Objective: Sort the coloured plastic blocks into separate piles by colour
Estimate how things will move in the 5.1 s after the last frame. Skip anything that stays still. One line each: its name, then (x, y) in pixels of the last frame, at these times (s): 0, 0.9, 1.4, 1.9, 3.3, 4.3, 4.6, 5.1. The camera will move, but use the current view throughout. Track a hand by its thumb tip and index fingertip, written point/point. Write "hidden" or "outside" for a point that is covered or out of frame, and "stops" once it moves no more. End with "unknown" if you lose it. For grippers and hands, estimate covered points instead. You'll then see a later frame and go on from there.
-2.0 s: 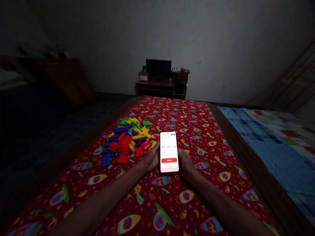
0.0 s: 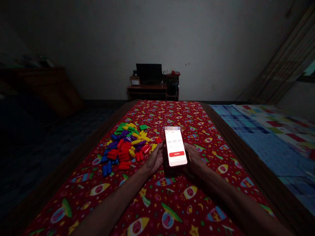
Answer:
smartphone: (176, 147) (254, 202) outside hidden hidden hidden hidden hidden
pile of multicoloured plastic blocks: (126, 146) (126, 146) (126, 146) (126, 146) (137, 139) (136, 140) (142, 142) (144, 142)
left hand: (162, 143)/(169, 140) (162, 142)/(166, 139) (164, 148)/(168, 146) (127, 158)/(119, 144) (131, 130)/(132, 127) (136, 117)/(135, 122) (154, 127)/(157, 127) (132, 128)/(135, 128)

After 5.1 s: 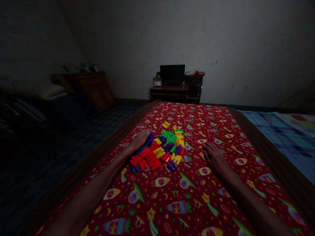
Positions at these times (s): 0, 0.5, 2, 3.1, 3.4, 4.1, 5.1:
pile of multicoloured plastic blocks: (160, 149) (165, 151) (167, 153) (169, 147) (168, 149) (175, 150) (187, 153)
left hand: (149, 131)/(153, 131) (150, 152)/(151, 139) (153, 134)/(159, 129) (136, 147)/(139, 140) (137, 147)/(139, 141) (172, 122)/(174, 123) (177, 175)/(174, 144)
right hand: (204, 152)/(201, 147) (204, 152)/(201, 147) (204, 152)/(201, 148) (153, 174)/(151, 159) (180, 158)/(177, 145) (208, 135)/(199, 134) (214, 133)/(204, 132)

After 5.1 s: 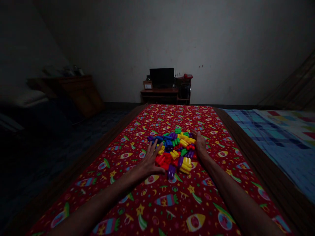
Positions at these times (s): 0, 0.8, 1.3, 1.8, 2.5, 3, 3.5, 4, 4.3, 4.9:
yellow plastic block: hidden hidden (185, 141) (221, 131) stops
yellow plastic block: hidden hidden hidden hidden hidden hidden (180, 135) (179, 137) (188, 133) (217, 131)
left hand: (166, 173)/(162, 144) (164, 133)/(169, 131) (157, 134)/(163, 134) (154, 131)/(160, 134) (155, 131)/(161, 134) stops
right hand: (199, 131)/(190, 131) (188, 133)/(179, 133) (189, 143)/(186, 143) (219, 134)/(218, 134) (187, 142)/(186, 144) (187, 144)/(185, 142) (181, 145)/(183, 146) (181, 142)/(182, 144) (191, 134)/(189, 137) (217, 130)/(214, 131)

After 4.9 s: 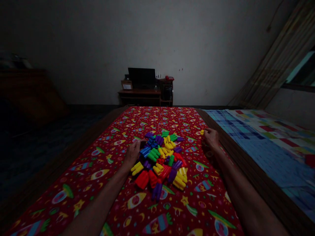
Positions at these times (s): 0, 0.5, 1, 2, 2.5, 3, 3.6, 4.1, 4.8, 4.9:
yellow plastic block: (170, 145) (172, 141) (200, 132) (200, 136) (200, 136) (200, 136) hidden hidden hidden hidden
yellow plastic block: (167, 140) (167, 140) (167, 140) (168, 137) (201, 129) (197, 130) hidden hidden hidden hidden
yellow plastic block: hidden hidden (168, 148) (168, 148) (168, 148) (168, 148) (188, 131) (199, 133) hidden hidden
right hand: (202, 131)/(200, 132) (175, 143)/(176, 147) (202, 133)/(203, 133) (171, 140)/(168, 136) (202, 130)/(201, 129) (172, 141)/(174, 143) (189, 130)/(190, 135) (201, 130)/(201, 130) (171, 157)/(172, 159) (171, 153)/(174, 154)

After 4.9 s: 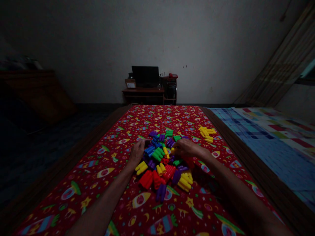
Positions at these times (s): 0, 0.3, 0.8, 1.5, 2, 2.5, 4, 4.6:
yellow plastic block: (173, 150) (201, 127) (210, 133) hidden hidden hidden hidden hidden
yellow plastic block: (166, 151) (166, 151) (166, 151) (167, 148) (165, 144) (207, 130) hidden hidden
green plastic block: hidden hidden (163, 146) (162, 147) (157, 143) (155, 141) (153, 144) (153, 144)
yellow plastic block: (161, 168) (161, 168) (161, 168) (161, 168) (161, 168) (161, 168) (160, 161) (201, 124)
left hand: (146, 139)/(151, 142) (145, 139)/(151, 142) (146, 139)/(151, 142) (146, 139)/(150, 138) (158, 146)/(160, 144) (155, 143)/(157, 143) (150, 143)/(154, 140) (151, 143)/(155, 141)
right hand: (175, 152)/(178, 154) (202, 129)/(201, 127) (216, 130)/(214, 128) (169, 149)/(171, 154) (167, 145)/(167, 148) (208, 127)/(207, 132) (165, 166)/(166, 164) (204, 122)/(203, 123)

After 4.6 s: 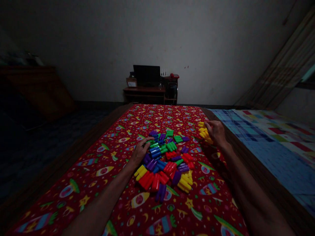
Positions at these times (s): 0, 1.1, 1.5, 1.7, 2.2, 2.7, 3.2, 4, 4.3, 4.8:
yellow plastic block: (140, 172) (140, 172) (140, 175) (148, 162) (190, 128) (220, 136) (216, 137) hidden hidden hidden
yellow plastic block: (185, 186) (185, 186) (185, 186) (185, 186) (185, 186) (185, 186) (185, 186) (201, 150) (207, 137) (212, 139)
left hand: (151, 142)/(155, 140) (150, 141)/(154, 140) (144, 138)/(153, 139) (146, 139)/(153, 140) (149, 140)/(154, 139) (150, 141)/(154, 139) stops
right hand: (205, 123)/(203, 124) (154, 169)/(145, 160) (142, 185)/(139, 181) (150, 165)/(151, 164) (190, 125)/(189, 129) (220, 135)/(218, 135) (223, 128)/(221, 130) (185, 189)/(172, 178) (202, 134)/(201, 135) (216, 138)/(215, 134)

